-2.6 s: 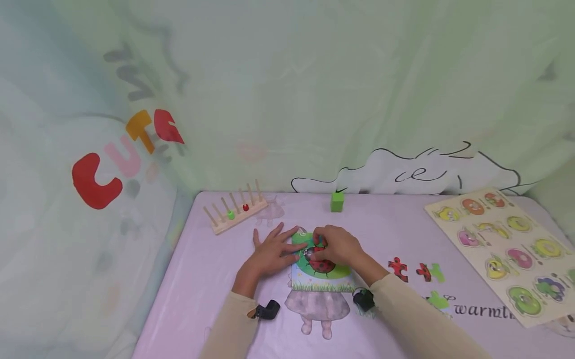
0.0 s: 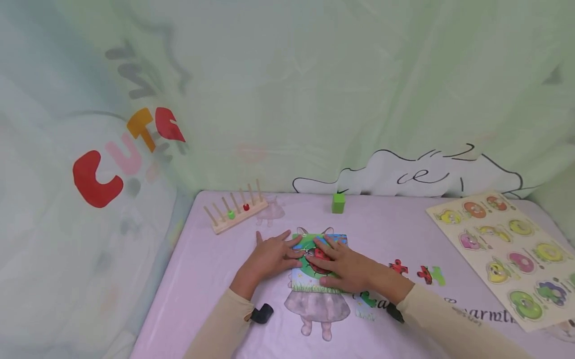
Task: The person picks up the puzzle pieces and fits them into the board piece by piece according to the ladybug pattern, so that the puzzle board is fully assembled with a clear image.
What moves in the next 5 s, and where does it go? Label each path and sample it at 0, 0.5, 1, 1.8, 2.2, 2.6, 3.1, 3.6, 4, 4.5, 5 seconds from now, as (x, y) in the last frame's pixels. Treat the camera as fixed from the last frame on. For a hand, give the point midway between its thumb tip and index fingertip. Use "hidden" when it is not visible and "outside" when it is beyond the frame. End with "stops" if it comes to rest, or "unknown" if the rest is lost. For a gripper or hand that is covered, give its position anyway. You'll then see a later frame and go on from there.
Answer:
red black-spotted puzzle piece: (399, 267) (399, 267) (399, 267) (399, 272) (399, 274) (399, 273) (397, 272) (396, 273) (380, 265) (354, 258) (330, 258)
left hand: (316, 259) (318, 261) (315, 272) stops
right hand: (327, 268) (328, 272) (328, 274) (381, 274) (407, 277) (409, 276) (407, 274) (407, 267) (390, 257) (362, 248) (348, 251)

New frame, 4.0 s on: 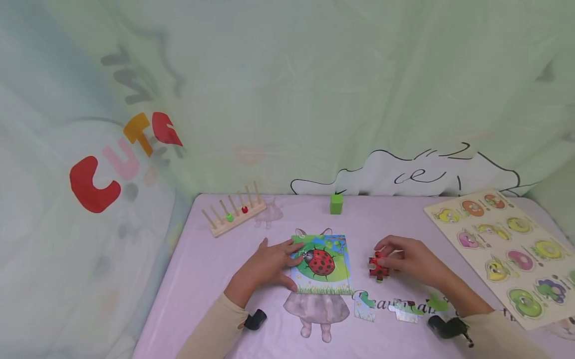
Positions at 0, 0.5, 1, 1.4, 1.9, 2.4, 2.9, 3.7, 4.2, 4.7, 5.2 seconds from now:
red black-spotted puzzle piece: (378, 265) (351, 259) (328, 259) (320, 261) stops
right hand: (388, 257) (360, 248) (347, 251) (340, 258) (338, 258) (340, 260) (341, 259) (344, 263) stops

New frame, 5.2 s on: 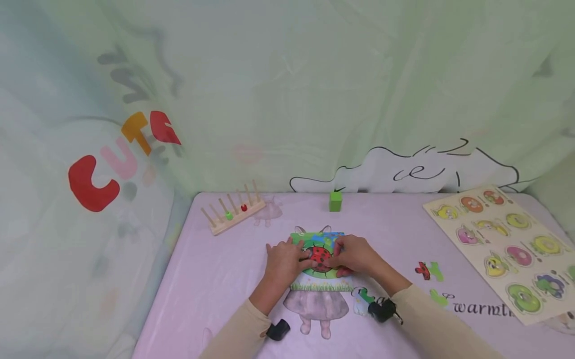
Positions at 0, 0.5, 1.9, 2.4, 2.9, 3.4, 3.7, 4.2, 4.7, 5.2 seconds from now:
red and lime-green puzzle piece: (429, 270) (429, 270) (428, 267) (428, 267) (410, 267) (379, 261) (360, 257) (344, 259) (336, 260) (335, 260)
right hand: (344, 261) (368, 257) (435, 267) (435, 268) (416, 259) (384, 254) (373, 253) (361, 254) (356, 256) (355, 257)

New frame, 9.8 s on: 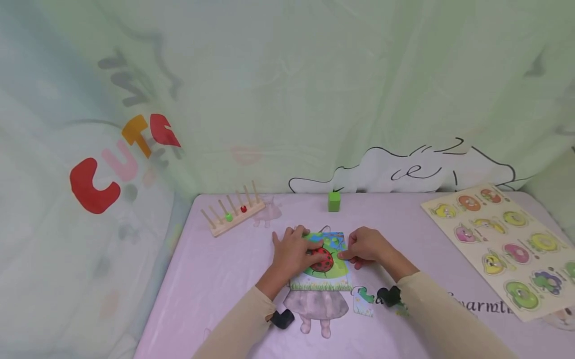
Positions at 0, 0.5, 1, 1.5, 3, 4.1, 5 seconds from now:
pale blue and green corner puzzle piece: (363, 302) (363, 302) (363, 302) (363, 302) (368, 294) (362, 283) (308, 271)
left hand: (337, 248) (317, 257) (314, 270) stops
right hand: (358, 255) (358, 256) (359, 257) (373, 282) (378, 289) (370, 278) (324, 263)

